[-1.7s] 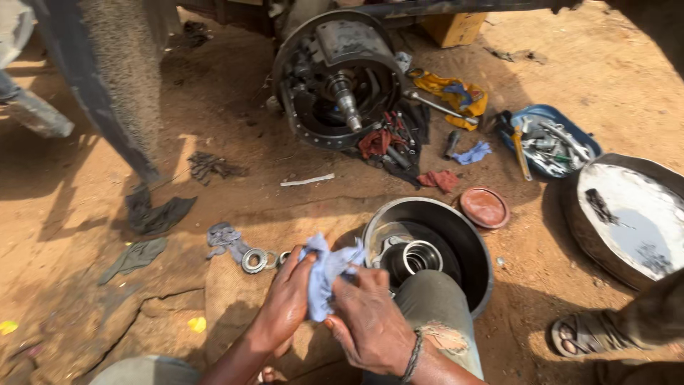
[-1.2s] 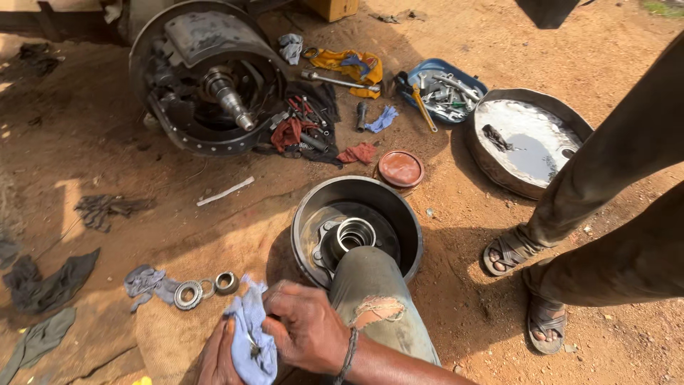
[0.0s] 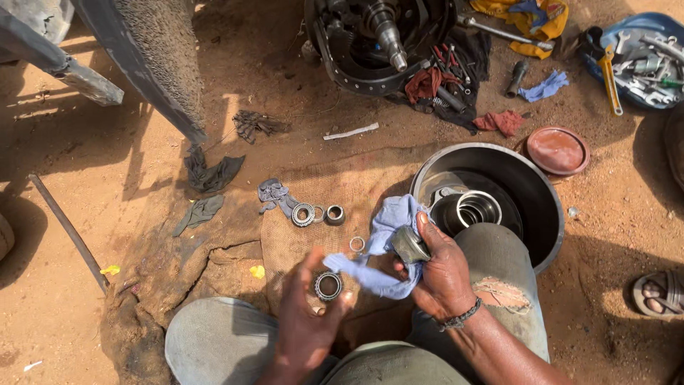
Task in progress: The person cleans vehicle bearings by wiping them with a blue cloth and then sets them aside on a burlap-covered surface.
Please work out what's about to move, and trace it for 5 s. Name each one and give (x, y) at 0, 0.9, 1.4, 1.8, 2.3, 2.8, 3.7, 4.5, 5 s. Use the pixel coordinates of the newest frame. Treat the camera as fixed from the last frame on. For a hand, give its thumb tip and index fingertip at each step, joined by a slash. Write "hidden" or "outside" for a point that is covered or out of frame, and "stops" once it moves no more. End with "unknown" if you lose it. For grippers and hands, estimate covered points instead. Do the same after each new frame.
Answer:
blue wiping cloth: (385, 244) (367, 248) (409, 279) (383, 277) (392, 284) (419, 257) (379, 319) (407, 289) (396, 285)
round steel axle nut: (410, 245) (359, 274) (364, 273) (367, 279) (369, 280) (366, 281) (370, 278) (358, 261) (354, 268)
left hand: (353, 288)/(332, 254) (346, 244)/(362, 245) (345, 250)/(366, 257) (353, 252)/(369, 254) (359, 254)/(375, 261) (359, 257)/(372, 264) (360, 259)/(372, 258) (336, 253)/(352, 253) (354, 273)/(362, 251)
right hand: (422, 214)/(401, 224) (376, 276)/(373, 261) (420, 249)/(412, 238) (378, 275)/(380, 258) (381, 274)/(390, 268) (380, 290)/(374, 274) (389, 276)/(384, 270) (429, 276)/(422, 267) (424, 283)/(425, 279)

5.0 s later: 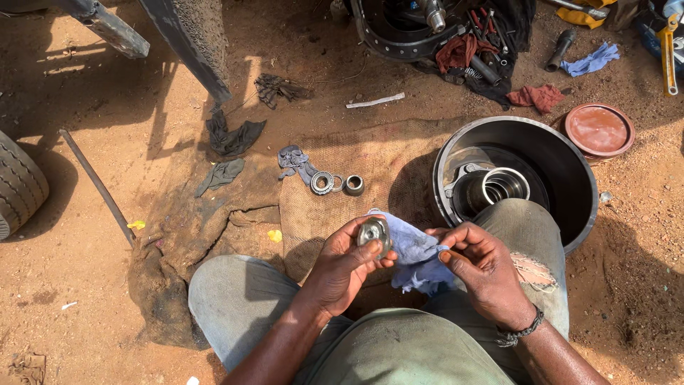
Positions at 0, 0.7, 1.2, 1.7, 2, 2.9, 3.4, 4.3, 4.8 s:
blue wiping cloth: (415, 255) (415, 254) (433, 275) (401, 278) (407, 294) (425, 304) (440, 268) (443, 282) (415, 297)
round steel axle nut: (373, 235) (371, 239) (384, 254) (385, 259) (400, 268) (422, 268) (418, 261) (400, 255) (391, 272)
left hand: (373, 239)/(382, 219) (362, 230)/(366, 223) (368, 230)/(389, 245) (378, 234)/(392, 250) (393, 243)/(399, 261) (417, 289)/(423, 245) (425, 267)/(425, 258) (392, 280)/(405, 233) (397, 250)/(402, 241)
right hand: (444, 255)/(445, 250) (455, 253)/(451, 231) (448, 228)/(443, 225) (396, 274)/(391, 258) (402, 281)/(406, 269) (429, 271)/(423, 263) (428, 276)/(436, 259) (440, 270)/(437, 253) (403, 292)/(394, 269)

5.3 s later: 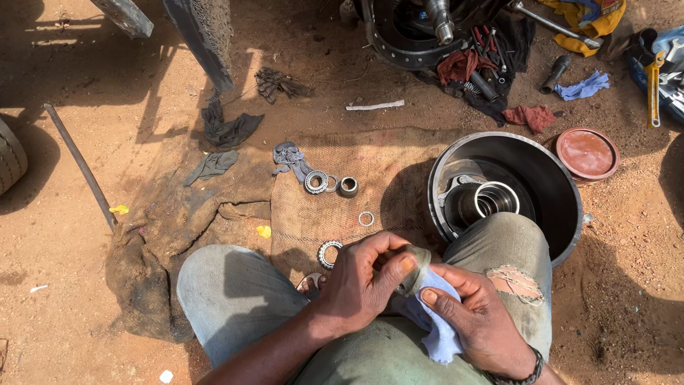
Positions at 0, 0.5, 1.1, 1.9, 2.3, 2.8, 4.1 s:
blue wiping cloth: (433, 315) (454, 289) (431, 293) (432, 279) (423, 259) (410, 296) (454, 290)
round steel axle nut: (413, 269) (435, 242) (414, 256) (386, 245) (395, 259) (384, 264) (305, 202)
large tapered roller bearing: (330, 255) (330, 255) (330, 255) (330, 255) (330, 255) (330, 255) (343, 221)
left hand: (411, 264)/(409, 250) (426, 273)/(439, 230) (403, 250)/(411, 231) (362, 231)/(378, 226) (378, 240)/(388, 246) (382, 272)/(387, 245) (336, 238)/(337, 223)
right hand: (426, 297)/(412, 275) (451, 260)/(431, 248) (431, 265)/(419, 253) (449, 254)/(442, 241) (408, 255)/(411, 240) (395, 275)/(398, 278) (494, 277)/(491, 266)

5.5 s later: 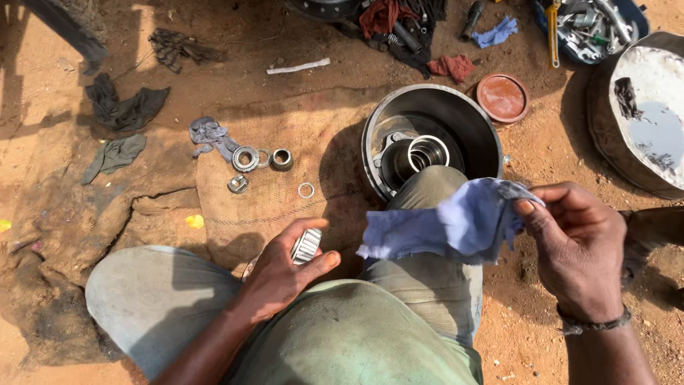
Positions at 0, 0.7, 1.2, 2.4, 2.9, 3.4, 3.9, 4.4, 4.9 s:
blue wiping cloth: (454, 222) (386, 222) (400, 214) (332, 230) (347, 212) (333, 216) (374, 186) (371, 201) (359, 211)
large tapered roller bearing: (306, 246) (325, 184) (339, 145) (383, 265) (363, 225) (350, 199) (342, 161) (351, 163) (330, 175)
left hand: (339, 259)/(323, 226) (345, 210)/(349, 215) (347, 172)/(356, 174) (371, 285)/(371, 194) (356, 230)/(342, 160) (340, 180)/(313, 139) (368, 185)/(329, 111) (345, 163)/(320, 100) (341, 188)/(297, 117)
right hand: (527, 198)/(526, 194) (428, 221)/(421, 195) (430, 238)/(416, 224) (365, 227)/(340, 244) (337, 249)/(333, 237) (368, 166)/(351, 182) (371, 162)/(347, 163) (389, 160)/(341, 159) (387, 176)/(336, 178)

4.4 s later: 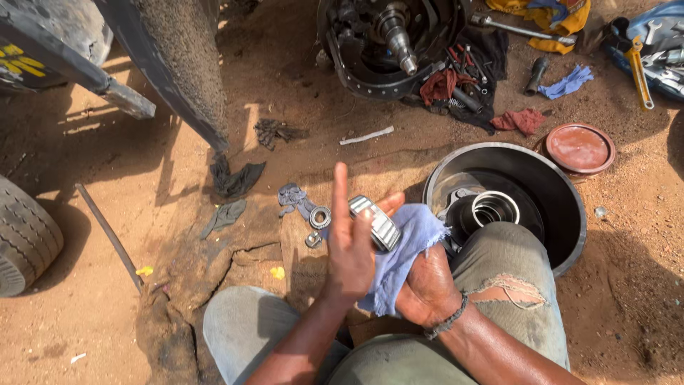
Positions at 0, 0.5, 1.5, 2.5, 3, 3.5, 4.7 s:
blue wiping cloth: (404, 255) (398, 264) (439, 289) (466, 335) (453, 325) (455, 342) (433, 330)
large tapered roller bearing: (374, 224) (361, 233) (358, 277) (406, 285) (407, 312) (408, 313) (397, 308)
left hand: (373, 223)/(353, 176) (371, 244)/(338, 189) (384, 281)/(386, 273) (432, 283)/(440, 285) (388, 274)/(418, 273) (395, 281)/(425, 279) (374, 265)/(413, 264)
right hand: (418, 218)/(376, 219) (421, 231)/(376, 235) (494, 262)/(452, 255) (467, 303)/(466, 294) (438, 305)/(441, 293) (441, 303)/(443, 295) (423, 308)/(427, 300)

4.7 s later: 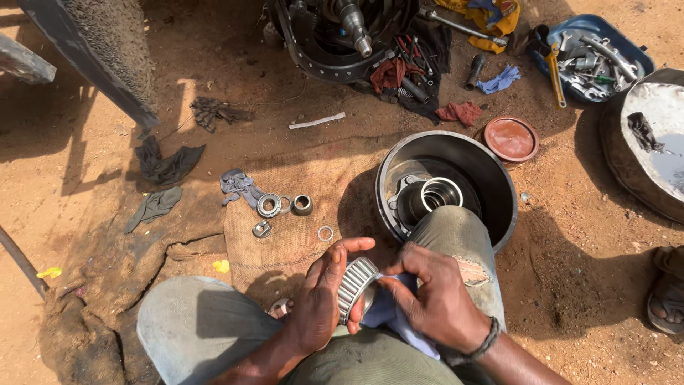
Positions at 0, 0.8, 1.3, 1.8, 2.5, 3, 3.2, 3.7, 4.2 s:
blue wiping cloth: (393, 308) (356, 312) (367, 310) (376, 289) hidden hidden hidden hidden hidden
large tapered roller bearing: (358, 289) (328, 250) (343, 254) (337, 254) (368, 291) (393, 280) (389, 264) (418, 231) (450, 229)
left hand: (335, 246)/(372, 244) (328, 247)/(331, 222) (349, 265)/(342, 225) (357, 284)/(365, 234) (370, 275)/(369, 249) (391, 270)/(380, 222) (365, 241)/(383, 211) (431, 238)/(398, 183) (453, 221)/(419, 180)
right hand: (383, 287)/(387, 279) (352, 278)/(348, 265) (362, 277)/(360, 273) (375, 240)/(376, 238) (380, 276)/(353, 276) (418, 246)/(387, 234) (412, 219)/(371, 241) (461, 204)/(401, 213) (491, 196)/(431, 207)

